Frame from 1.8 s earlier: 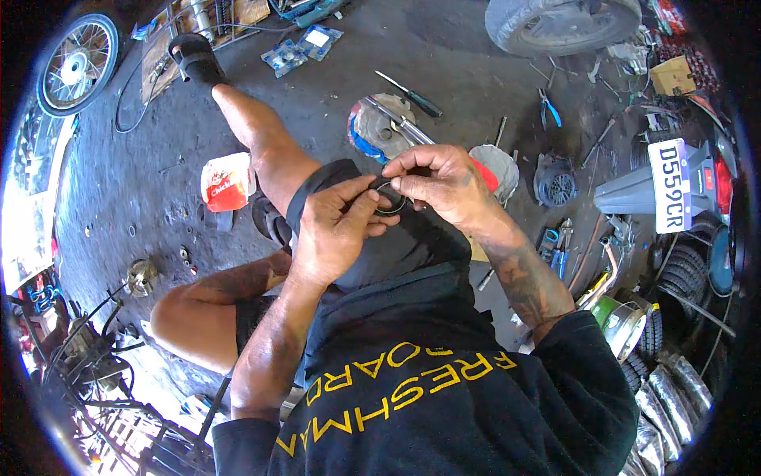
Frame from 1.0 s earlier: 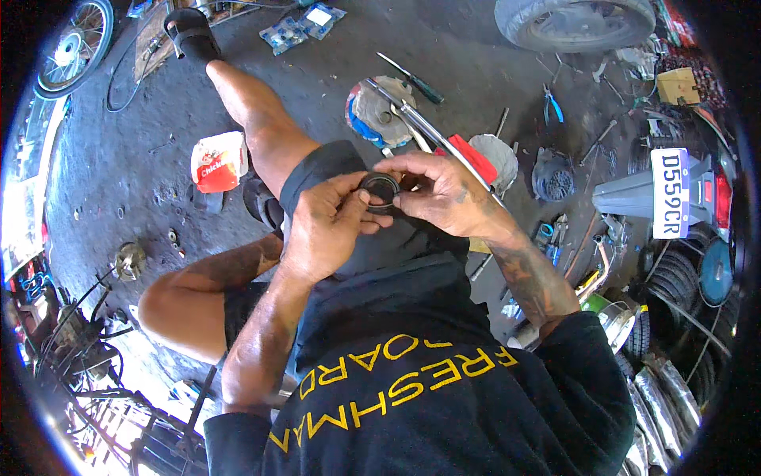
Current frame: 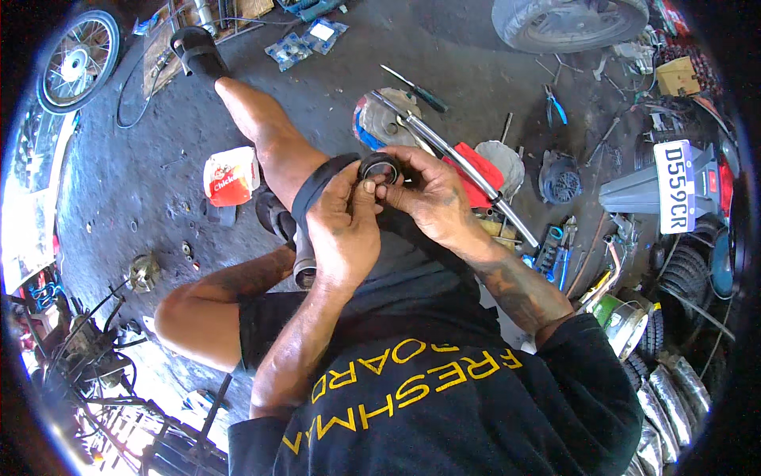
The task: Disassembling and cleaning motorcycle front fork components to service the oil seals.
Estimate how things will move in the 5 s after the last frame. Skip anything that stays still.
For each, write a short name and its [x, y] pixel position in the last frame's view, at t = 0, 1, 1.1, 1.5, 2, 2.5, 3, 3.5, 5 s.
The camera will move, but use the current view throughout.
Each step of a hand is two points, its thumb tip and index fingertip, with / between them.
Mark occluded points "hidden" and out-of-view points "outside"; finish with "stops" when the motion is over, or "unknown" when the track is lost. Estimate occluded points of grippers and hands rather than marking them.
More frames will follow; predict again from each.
black rubber fork oil seal: [380, 171] [377, 190] [374, 192] [380, 195] [387, 220] [390, 221] [388, 227] [387, 221] [360, 220]
left hand: [367, 184]/[366, 167] [368, 198]/[366, 182] [373, 197]/[371, 183] [372, 199]/[369, 184] [375, 210]/[376, 204] [379, 216]/[380, 211] [379, 223]/[381, 218] [378, 217]/[381, 210] [342, 248]/[352, 233]
right hand: [378, 190]/[376, 155] [377, 187]/[374, 173] [382, 186]/[377, 168] [382, 176]/[378, 179] [402, 208]/[391, 200] [404, 213]/[393, 206] [406, 234]/[395, 219] [402, 239]/[394, 220] [391, 232]/[376, 225]

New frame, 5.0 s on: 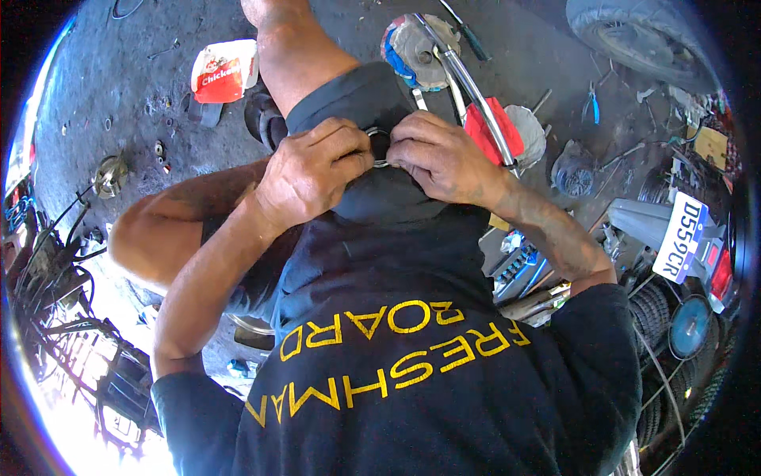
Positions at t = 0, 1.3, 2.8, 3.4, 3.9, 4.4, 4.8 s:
black rubber fork oil seal: [377, 146] [369, 141] [375, 145] [363, 153] [374, 173] [375, 175] [374, 164]
left hand: [347, 175]/[365, 160] [342, 177]/[359, 162] [343, 177]/[362, 161] [351, 144]/[356, 135] [362, 165]/[366, 154] [367, 173]/[368, 159] [359, 156]/[365, 149]
right hand: [408, 170]/[395, 157] [404, 169]/[387, 162] [399, 169]/[398, 147] [389, 153]/[379, 140] [399, 172]/[388, 153] [396, 171]/[389, 158] [386, 160]/[378, 149]

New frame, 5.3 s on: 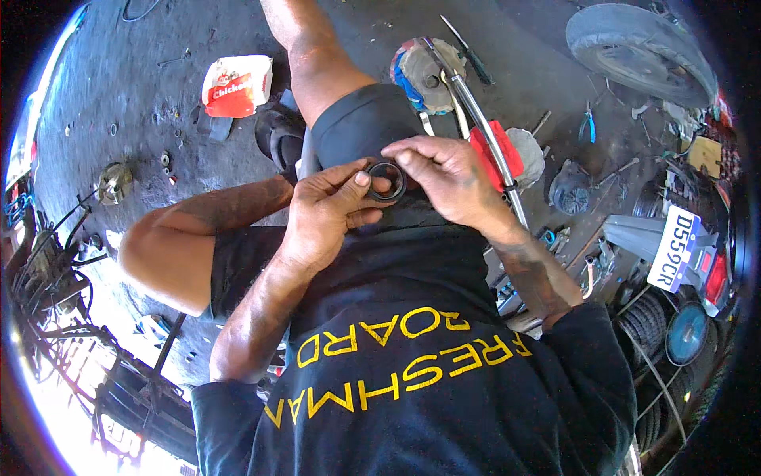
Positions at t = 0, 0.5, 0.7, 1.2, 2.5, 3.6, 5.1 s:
black rubber fork oil seal: [385, 182] [383, 176] [383, 182] [372, 183] [347, 185] [145, 122] [150, 182]
chrome inner fork tube: [482, 123] [482, 123] [482, 123] [482, 123] [503, 141] [391, 164] [294, 219]
left hand: [361, 173]/[372, 166] [350, 168]/[365, 161] [351, 182]/[367, 163] [350, 196]/[353, 161] [295, 174]/[339, 169] [120, 132]/[142, 97] [121, 178]/[135, 141]
right hand: [401, 161]/[389, 154] [410, 198]/[396, 174] [407, 201]/[402, 187] [396, 207]/[380, 157] [483, 143]/[486, 137] [471, 264]/[454, 178] [381, 308]/[337, 219]

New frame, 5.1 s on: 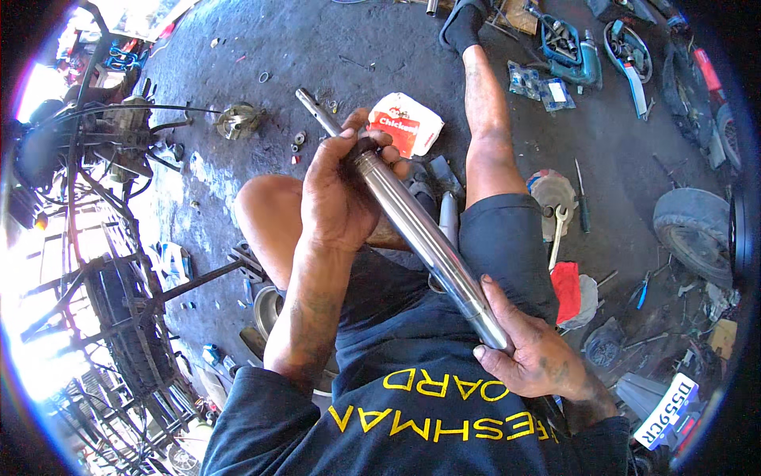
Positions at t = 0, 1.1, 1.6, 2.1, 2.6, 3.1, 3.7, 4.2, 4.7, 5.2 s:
black rubber fork oil seal: [360, 156] [359, 170] [345, 177] [350, 164] [333, 179] [341, 165] [320, 199] [341, 173] [338, 180] [344, 175]
chrome inner fork tube: [446, 264] [436, 275] [429, 284] [435, 273] [418, 282] [426, 276] [408, 293] [423, 283] [425, 287] [438, 283]
left hand: [339, 131]/[368, 115] [350, 148]/[378, 129] [325, 162]/[369, 124] [337, 133]/[361, 132] [315, 153]/[351, 126] [314, 141]/[353, 132] [312, 183]/[347, 143] [317, 154]/[358, 139] [336, 160]/[362, 139] [342, 153]/[353, 124]
right hand: [484, 358]/[490, 281] [466, 358]/[465, 283] [468, 365]/[448, 292] [459, 352]/[467, 271] [451, 364]/[438, 283] [449, 356]/[445, 273] [437, 370]/[419, 284] [444, 361]/[426, 280] [445, 359]/[427, 275] [454, 353]/[440, 272]

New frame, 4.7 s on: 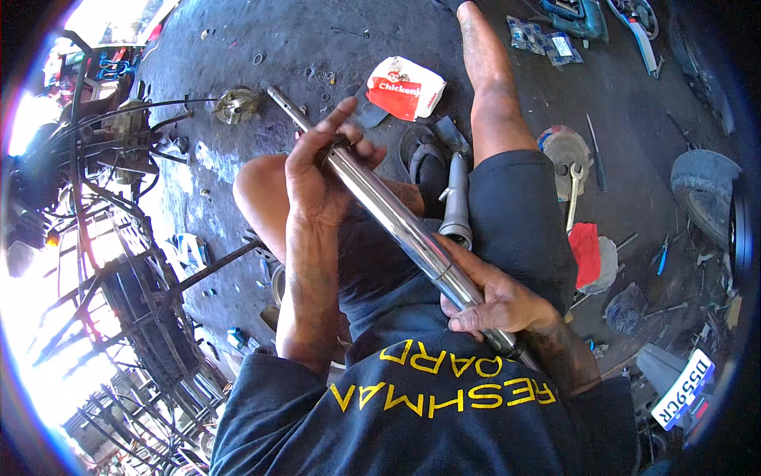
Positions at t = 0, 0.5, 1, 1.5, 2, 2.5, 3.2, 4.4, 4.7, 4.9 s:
black rubber fork oil seal: [332, 149] [338, 143] [357, 128] [366, 125] [364, 122] [386, 101] [352, 61] [541, 203] [557, 219] [545, 216]
chrome inner fork tube: [428, 252] [441, 248] [451, 244] [454, 244] [474, 266] [470, 248] [491, 256] [576, 204] [578, 186] [578, 186]
left hand: [325, 128]/[353, 104] [332, 121]/[343, 90] [364, 101]/[375, 98] [372, 95]/[376, 105] [361, 90]/[382, 89] [403, 90]/[401, 85] [350, 35]/[366, 39] [542, 162]/[566, 196] [553, 175]/[573, 206] [543, 176]/[562, 208]
right hand: [455, 329]/[434, 240] [465, 322]/[447, 235] [466, 314]/[462, 222] [472, 319]/[458, 233] [465, 296]/[471, 213] [464, 282]/[475, 206] [508, 343]/[500, 262] [573, 223]/[580, 210] [568, 250]/[575, 230] [557, 240]/[562, 226]

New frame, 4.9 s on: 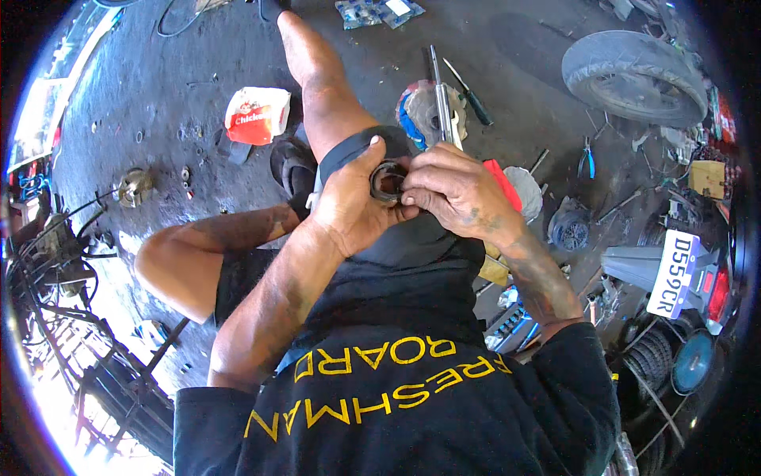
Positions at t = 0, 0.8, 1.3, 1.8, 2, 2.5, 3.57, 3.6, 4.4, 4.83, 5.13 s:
black rubber fork oil seal: [389, 181] [390, 170] [390, 170] [382, 181] [380, 180] [380, 186] [377, 173] [376, 172] [390, 163] stops
left hand: [376, 143]/[409, 164] [370, 136]/[389, 154] [370, 166]/[379, 156] [369, 174]/[377, 171] [365, 176]/[376, 171] [362, 197]/[373, 173] [363, 186]/[372, 168] [363, 187]/[371, 168] [379, 177]/[379, 161] [373, 172]/[379, 156] [370, 165]/[380, 159]
right hand: [408, 199]/[409, 183] [389, 162]/[388, 156] [405, 157]/[399, 152] [391, 168]/[384, 163] [395, 175]/[382, 162] [394, 200]/[378, 167] [388, 171]/[378, 153] [388, 169]/[379, 152] [388, 167]/[387, 145] [400, 156]/[385, 144] [409, 167]/[404, 147]

